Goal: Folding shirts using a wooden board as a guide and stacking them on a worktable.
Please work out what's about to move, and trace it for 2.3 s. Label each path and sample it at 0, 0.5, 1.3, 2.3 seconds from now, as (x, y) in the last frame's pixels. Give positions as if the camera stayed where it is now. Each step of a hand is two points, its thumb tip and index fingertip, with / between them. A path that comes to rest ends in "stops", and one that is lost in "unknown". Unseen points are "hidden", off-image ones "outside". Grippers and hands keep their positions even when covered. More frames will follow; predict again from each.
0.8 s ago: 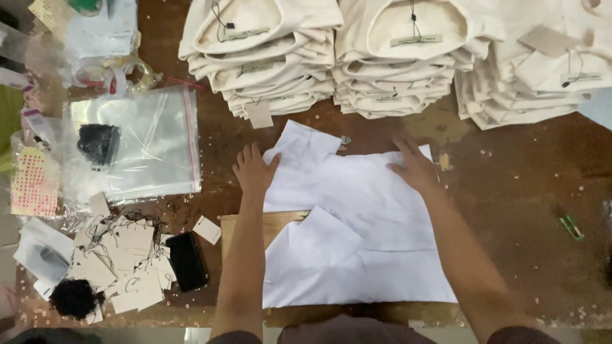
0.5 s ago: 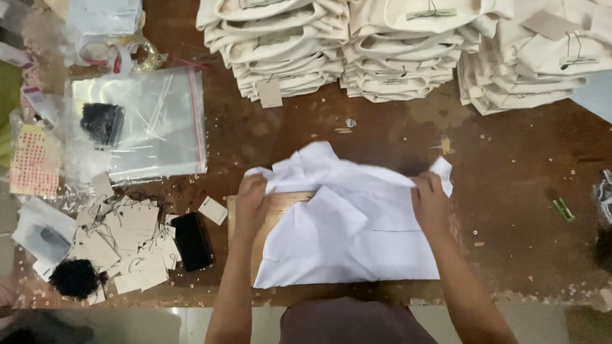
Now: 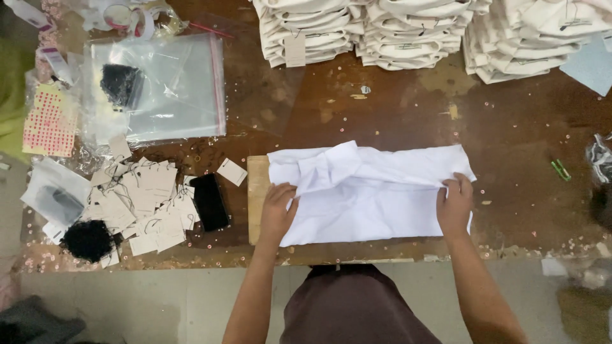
white shirt: (368, 194) (365, 198) (374, 199) (313, 208)
left hand: (298, 197)/(297, 194) (313, 210)/(305, 193) (361, 195)/(355, 180) (283, 238)/(288, 238)
right hand: (445, 188)/(444, 184) (360, 189)/(364, 169) (466, 175)/(472, 160) (277, 157)/(286, 160)

